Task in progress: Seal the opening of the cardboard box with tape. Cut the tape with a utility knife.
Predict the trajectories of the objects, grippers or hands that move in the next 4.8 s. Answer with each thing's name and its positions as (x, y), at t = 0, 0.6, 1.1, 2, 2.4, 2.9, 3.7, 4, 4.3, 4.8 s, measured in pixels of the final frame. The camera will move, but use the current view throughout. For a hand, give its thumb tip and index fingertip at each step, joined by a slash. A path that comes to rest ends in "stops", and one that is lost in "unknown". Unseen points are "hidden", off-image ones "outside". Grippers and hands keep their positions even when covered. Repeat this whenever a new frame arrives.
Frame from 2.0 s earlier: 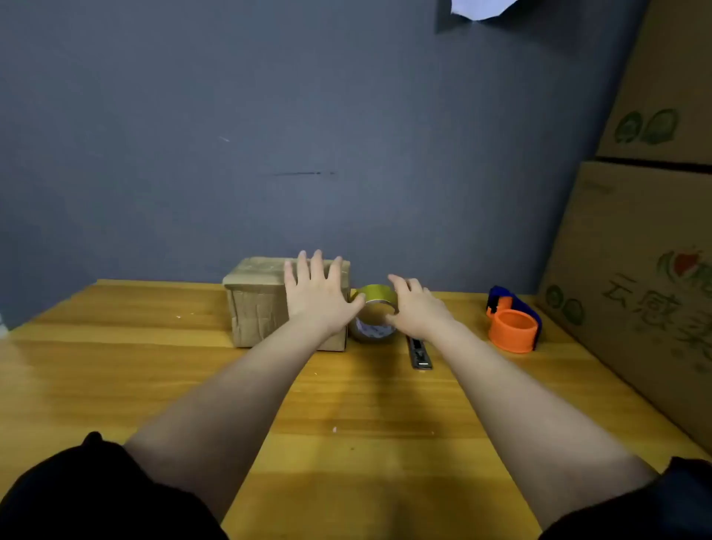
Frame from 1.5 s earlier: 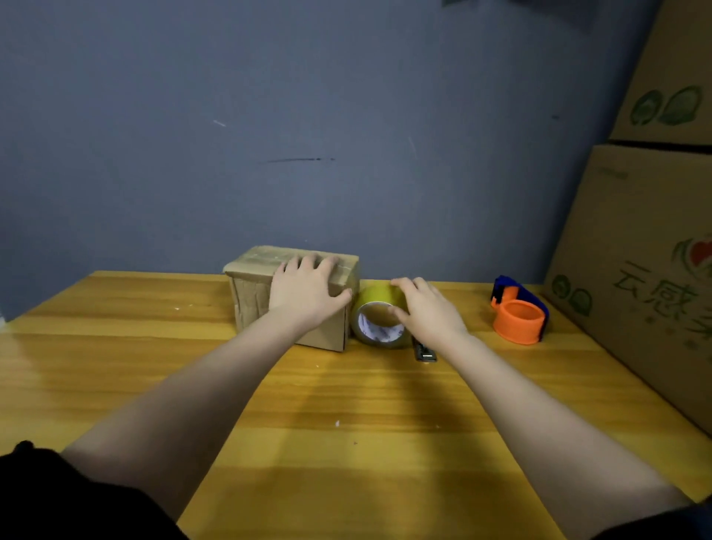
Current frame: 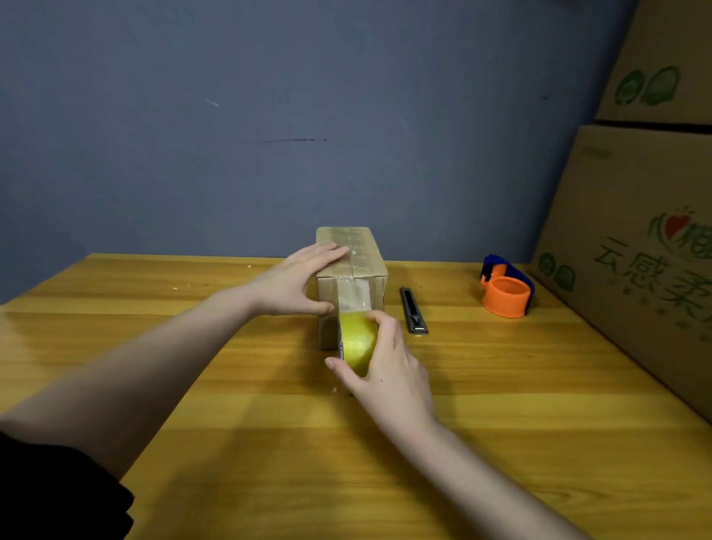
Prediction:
black and silver utility knife: (413, 311) (413, 311) (413, 311) (449, 319) (470, 324) (463, 322) (467, 332) (470, 327) (470, 327) (465, 335)
left hand: (338, 309)/(347, 246) (310, 271)/(321, 233) (460, 285)/(450, 274) (430, 315)/(435, 318) (442, 327)/(448, 314) (436, 324)/(445, 321) (435, 322)/(444, 316) (440, 322)/(454, 315) (442, 325)/(452, 320) (434, 333)/(453, 332)
right hand: (328, 355)/(367, 310) (403, 313)/(411, 306) (451, 306)/(438, 307) (439, 320)/(438, 328) (456, 343)/(448, 332) (445, 342)/(429, 338) (450, 341)/(435, 342) (455, 333)/(451, 357) (455, 331)/(453, 358) (449, 345)/(438, 338)

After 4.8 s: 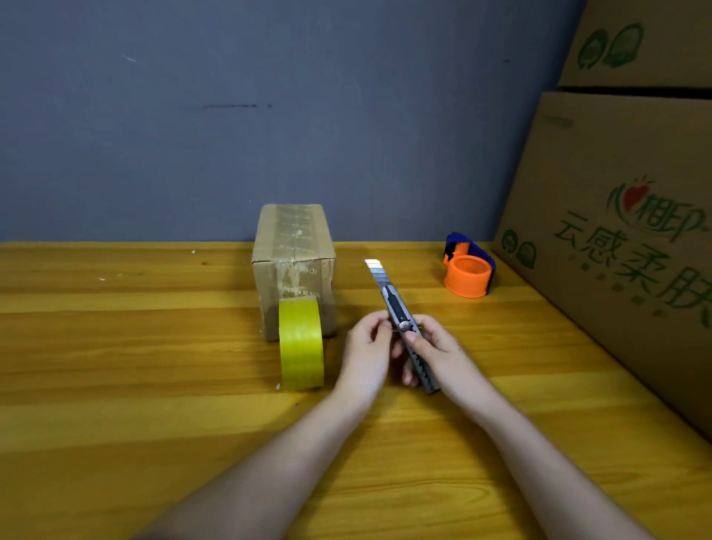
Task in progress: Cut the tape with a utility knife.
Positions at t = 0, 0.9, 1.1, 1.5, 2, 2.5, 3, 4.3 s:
yellowish tape roll: (301, 343) (300, 346) (299, 346) (300, 345) (301, 347) (300, 346) (300, 346) (401, 343)
black and silver utility knife: (404, 326) (341, 281) (342, 286) (350, 299) (342, 298) (337, 299) (345, 299) (472, 336)
left hand: (388, 319)/(407, 318) (289, 304)/(262, 249) (296, 305)/(263, 236) (301, 311)/(275, 243) (303, 316)/(273, 244) (304, 314)/(274, 243) (304, 316)/(276, 243) (445, 334)/(439, 322)
right hand: (403, 332)/(392, 325) (341, 280)/(323, 285) (341, 284)/(324, 288) (350, 296)/(338, 302) (356, 310)/(347, 285) (358, 308)/(357, 292) (368, 306)/(362, 288) (469, 348)/(476, 327)

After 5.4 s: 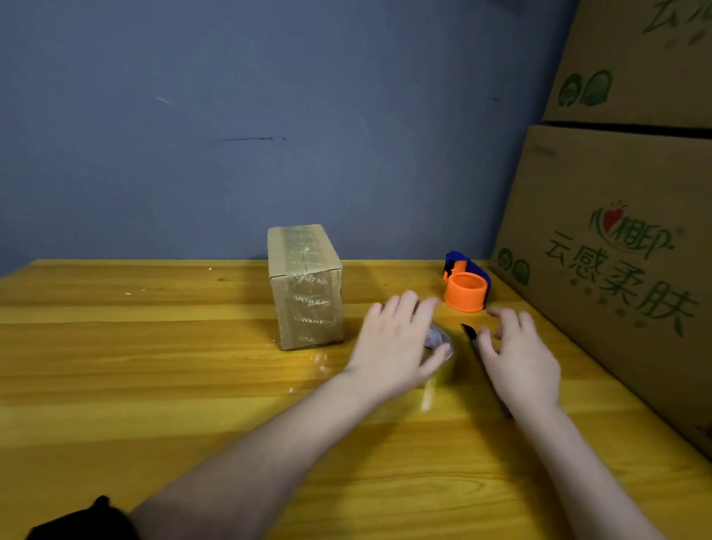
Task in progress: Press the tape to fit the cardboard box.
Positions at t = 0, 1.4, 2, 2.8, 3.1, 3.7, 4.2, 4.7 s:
left hand: (446, 341)/(432, 298) (303, 268)/(314, 256) (312, 288)/(316, 257) (316, 271)/(316, 259) (319, 273)/(317, 261) (322, 300)/(307, 261) (303, 274)/(306, 260) (308, 289)/(305, 259)
right hand: (481, 325)/(489, 308) (318, 293)/(313, 313) (319, 292)/(312, 315) (318, 266)/(324, 246) (325, 270)/(320, 257) (324, 294)/(324, 255) (314, 273)/(320, 258) (313, 289)/(326, 257)

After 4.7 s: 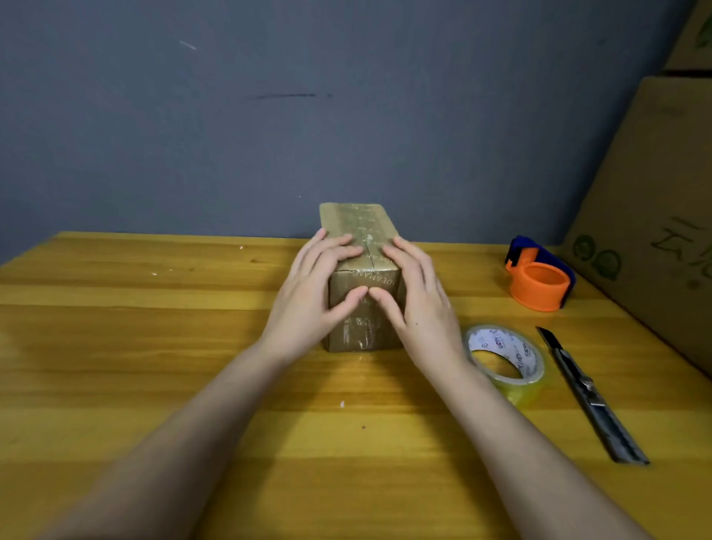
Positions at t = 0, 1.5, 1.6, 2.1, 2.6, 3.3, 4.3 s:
left hand: (365, 285)/(361, 246) (367, 314)/(354, 246) (367, 296)/(355, 246) (382, 276)/(356, 249) (377, 317)/(351, 246) (365, 324)/(348, 252) (363, 269)/(322, 203)
right hand: (372, 285)/(386, 245) (366, 308)/(381, 247) (372, 295)/(381, 247) (390, 269)/(382, 249) (381, 318)/(382, 249) (371, 308)/(377, 252) (393, 288)/(427, 218)

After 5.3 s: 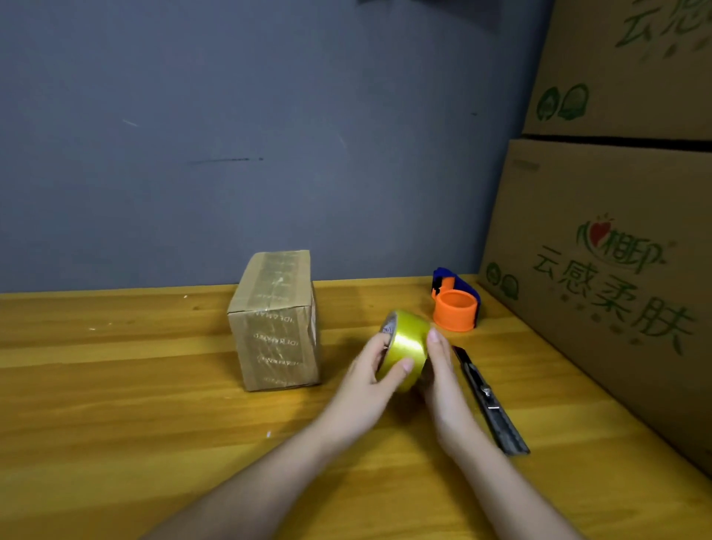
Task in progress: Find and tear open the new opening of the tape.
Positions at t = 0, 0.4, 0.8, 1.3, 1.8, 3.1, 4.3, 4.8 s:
yellowish tape roll: (405, 350) (380, 352) (376, 352) (378, 351) (379, 353) (383, 368) hidden hidden
left hand: (415, 362)/(415, 345) (370, 351)/(396, 340) (356, 334)/(391, 344) (365, 348)/(391, 336) (360, 344)/(391, 343) (377, 364)/(403, 359) unknown
right hand: (422, 330)/(412, 318) (389, 357)/(402, 310) (373, 367)/(399, 308) (376, 367)/(402, 308) (376, 372)/(401, 311) (392, 388)/(388, 324) unknown

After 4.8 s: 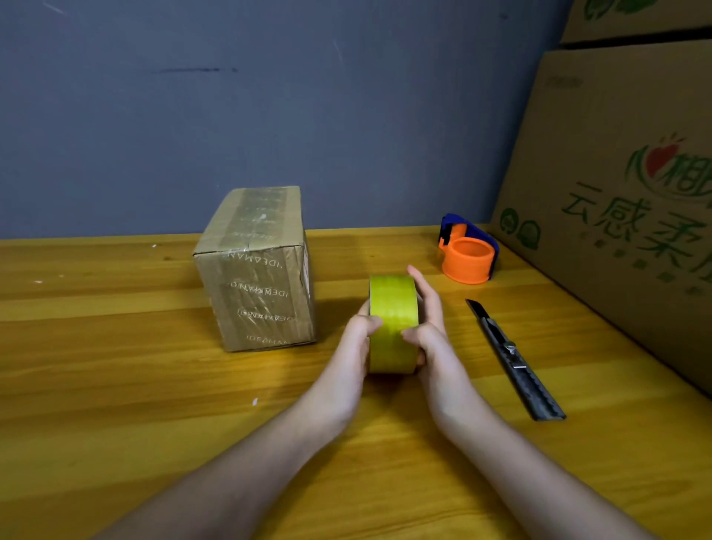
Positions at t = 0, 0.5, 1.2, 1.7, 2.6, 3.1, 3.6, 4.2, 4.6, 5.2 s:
yellowish tape roll: hidden (398, 320) (379, 316) (379, 317) (385, 319) (395, 325) (393, 326) (387, 326) stops

